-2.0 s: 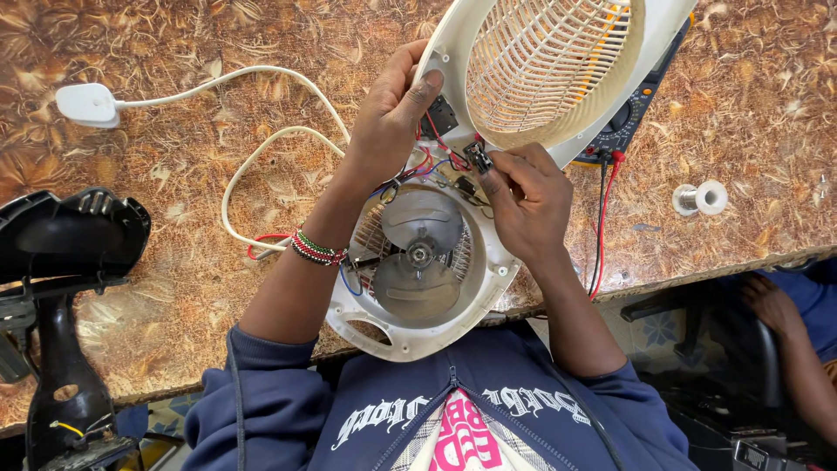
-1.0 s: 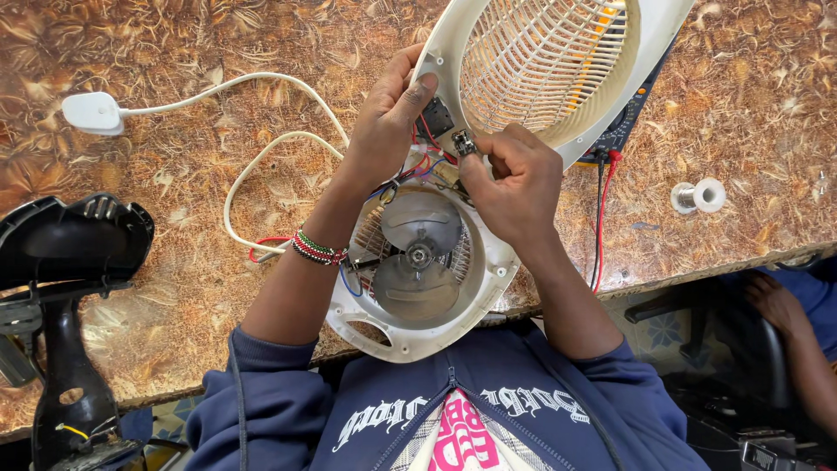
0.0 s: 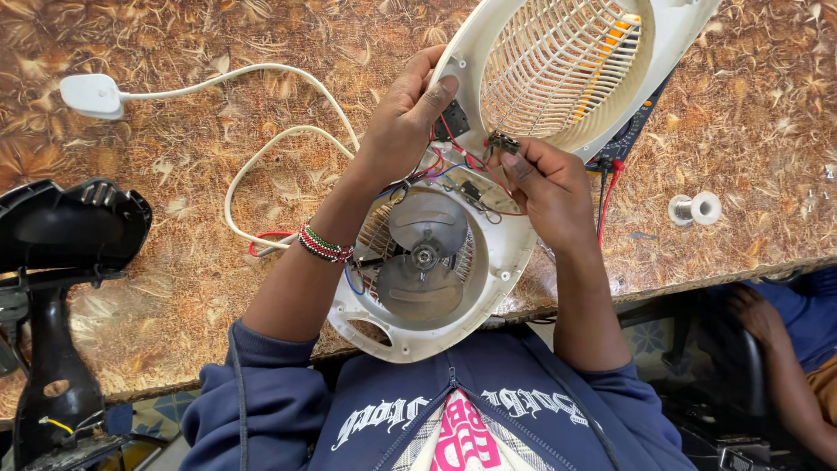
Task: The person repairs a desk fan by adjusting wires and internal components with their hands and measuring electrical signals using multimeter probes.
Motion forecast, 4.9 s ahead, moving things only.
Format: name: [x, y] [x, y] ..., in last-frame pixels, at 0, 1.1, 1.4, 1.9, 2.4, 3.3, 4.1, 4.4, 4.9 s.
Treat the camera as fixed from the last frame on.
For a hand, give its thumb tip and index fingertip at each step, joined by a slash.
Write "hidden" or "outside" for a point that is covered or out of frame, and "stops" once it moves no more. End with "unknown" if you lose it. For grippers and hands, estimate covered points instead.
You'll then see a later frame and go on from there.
small black wired switch: [504, 143] [478, 179] [484, 167] [488, 151] [485, 152] [484, 158] [490, 163] [493, 164] [510, 148]
right hand: [507, 153]/[493, 164] [484, 193]/[482, 175] [487, 187]/[491, 169] [490, 165]/[494, 174] [486, 168]/[496, 180] [484, 177]/[497, 184] [493, 179]/[493, 179] [498, 174]/[494, 174] [509, 159]/[499, 157]

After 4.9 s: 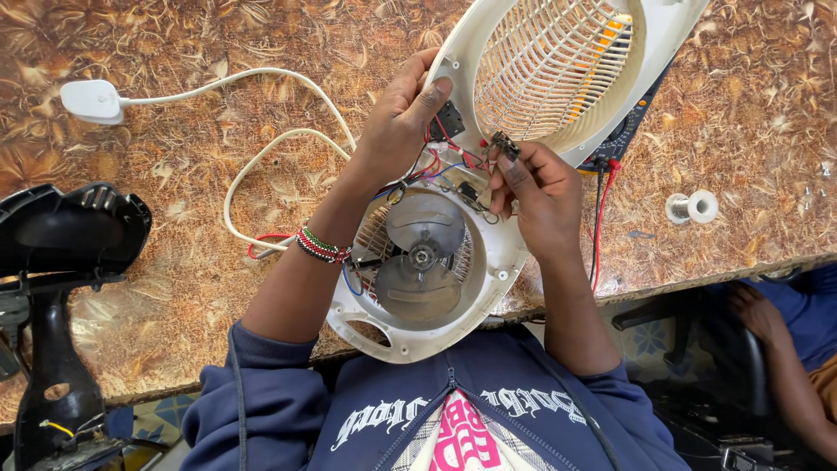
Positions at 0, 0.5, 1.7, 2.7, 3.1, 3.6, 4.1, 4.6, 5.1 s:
white fan cover with grille: [556, 71] [554, 71] [553, 73] [560, 97] stops
small black wired switch: [505, 147] [481, 163] [493, 167] [491, 159] [493, 158] [501, 157] [502, 155] [499, 150] [494, 151]
small thin grey strip: [641, 235] [641, 235] [641, 235] [641, 235] [641, 235] [641, 235] [641, 235] [636, 230] [652, 209]
left hand: [446, 80]/[458, 54] [444, 79]/[459, 55] [447, 79]/[459, 58] [487, 181]/[489, 135] [496, 179]/[493, 144] [508, 178]/[497, 141] [509, 175]/[497, 142] [506, 168]/[488, 142] [502, 167]/[483, 143]
right hand: [504, 157]/[494, 156] [488, 176]/[496, 162] [506, 184]/[500, 169] [508, 171]/[501, 159] [513, 172]/[505, 158] [599, 174]/[582, 165] [653, 235]/[662, 217] [638, 240]/[640, 243] [652, 215]/[660, 218]

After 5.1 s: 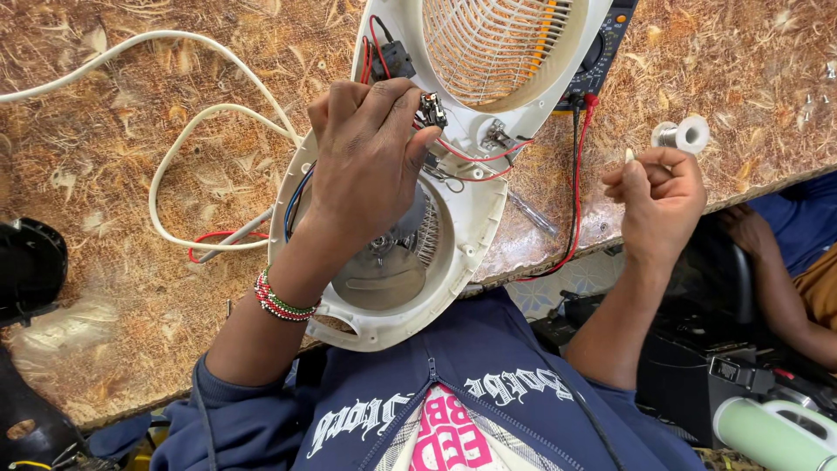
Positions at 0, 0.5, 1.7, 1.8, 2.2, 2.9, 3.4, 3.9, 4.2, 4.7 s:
small black wired switch: [430, 111] [440, 121] [439, 157] [436, 161] [446, 144] [440, 136] [440, 133] [440, 134] stops
small thin grey strip: [629, 156] [458, 151] [431, 174] [428, 179] [468, 163] stops
left hand: [441, 133]/[419, 100] [457, 146]/[429, 104] [422, 134]/[427, 144] [425, 128]/[435, 131] [433, 128]/[451, 146] [410, 149]/[445, 147] [413, 148]/[451, 144] [414, 149]/[449, 146] [417, 150]/[448, 142] [419, 141]/[444, 130]
right hand: [632, 157]/[641, 159] [476, 149]/[474, 135] [453, 167]/[450, 160] [451, 168]/[449, 160] [486, 152]/[492, 144] [484, 155]/[492, 143] stops

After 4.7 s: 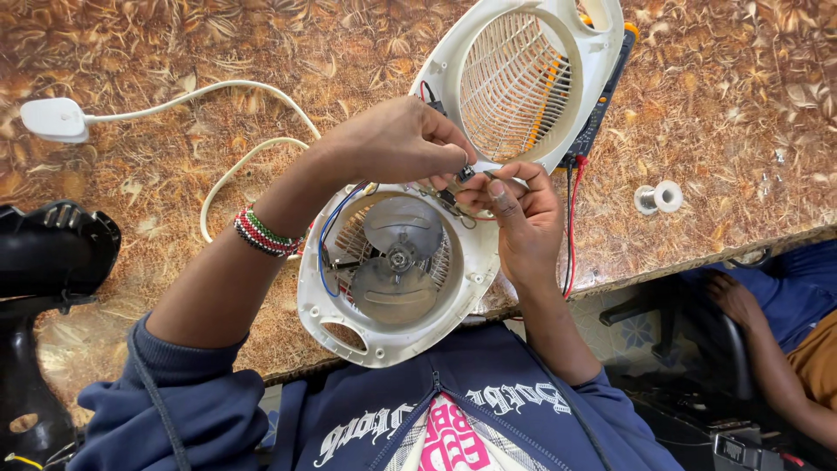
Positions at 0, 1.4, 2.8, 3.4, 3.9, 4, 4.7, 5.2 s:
small black wired switch: [464, 171] [454, 168] [453, 156] [465, 145] [465, 145] [465, 145] [452, 138] [447, 137]
small thin grey strip: [488, 174] [477, 174] [480, 163] [553, 198] [588, 214] [587, 215] [604, 224] [604, 224]
left hand: [452, 161]/[469, 160] [454, 156]/[454, 162] [451, 146]/[462, 151] [472, 70]/[475, 82] [444, 108]/[418, 76] [442, 128]/[425, 82] [426, 136]/[440, 73] [425, 145]/[439, 79]
right hand: [495, 182]/[501, 173] [487, 183]/[493, 177] [489, 171]/[494, 165] [599, 181]/[604, 182] [597, 217]/[598, 212] [596, 216]/[606, 209] [467, 144]/[462, 127] [462, 143]/[454, 136]

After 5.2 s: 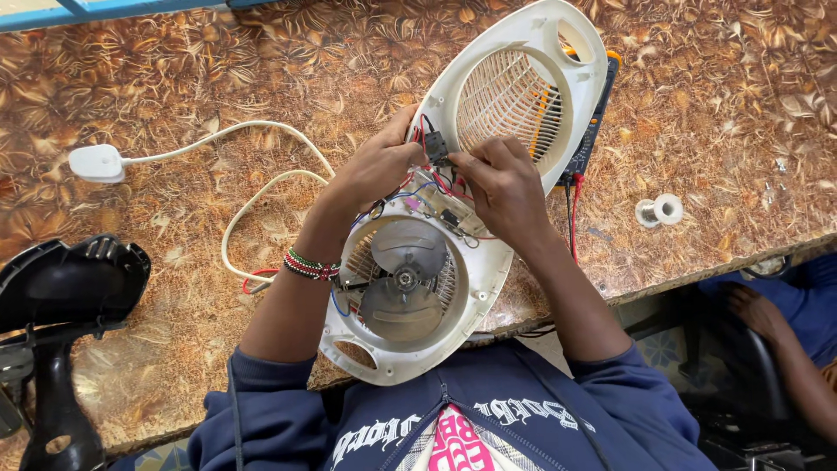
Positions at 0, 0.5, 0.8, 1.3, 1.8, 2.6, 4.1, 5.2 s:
left hand: [424, 168]/[435, 109] [425, 173]/[438, 115] [424, 170]/[436, 115] [422, 167]/[434, 109] [429, 165]/[446, 107] [424, 104]/[428, 78] [432, 148]/[431, 80] [426, 143]/[431, 84]
right hand: [459, 166]/[451, 160] [459, 166]/[451, 158] [460, 165]/[467, 152] [452, 176]/[457, 178] [449, 174]/[450, 174] [442, 164]/[453, 175] [437, 148]/[429, 126] [443, 164]/[426, 129]

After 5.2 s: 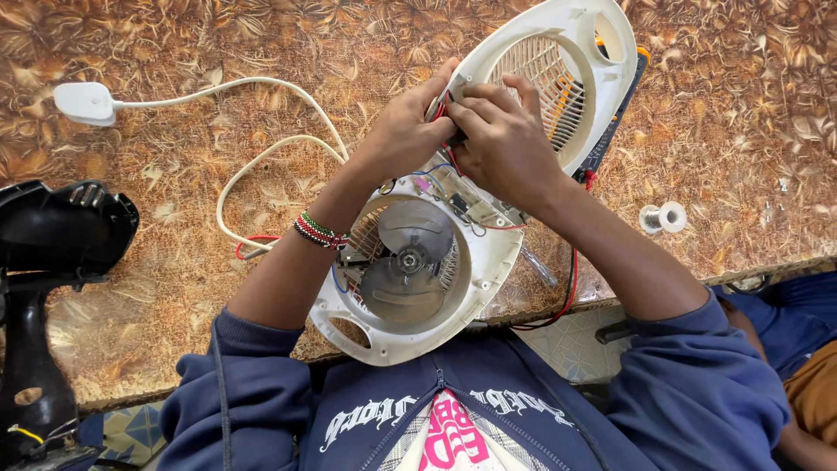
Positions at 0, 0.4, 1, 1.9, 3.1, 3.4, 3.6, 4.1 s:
white fan cover with grille: [540, 97] [541, 99] [542, 99] [532, 133] stops
multimeter probes with leads: hidden hidden hidden hidden [456, 318] [449, 346] [418, 347] [400, 363]
left hand: [445, 120]/[457, 57] [456, 124]/[465, 56] [450, 124]/[463, 57] [421, 83]/[438, 64] [302, 391]/[322, 360] [267, 354]/[259, 344] [336, 402]/[344, 363] [358, 379]/[360, 349]
right hand: [459, 143]/[447, 105] [453, 145]/[448, 109] [456, 139]/[453, 107] [569, 216]/[554, 221] [460, 329]/[452, 302] [447, 358]/[439, 331] [417, 352]/[424, 330] [381, 358]/[373, 348]

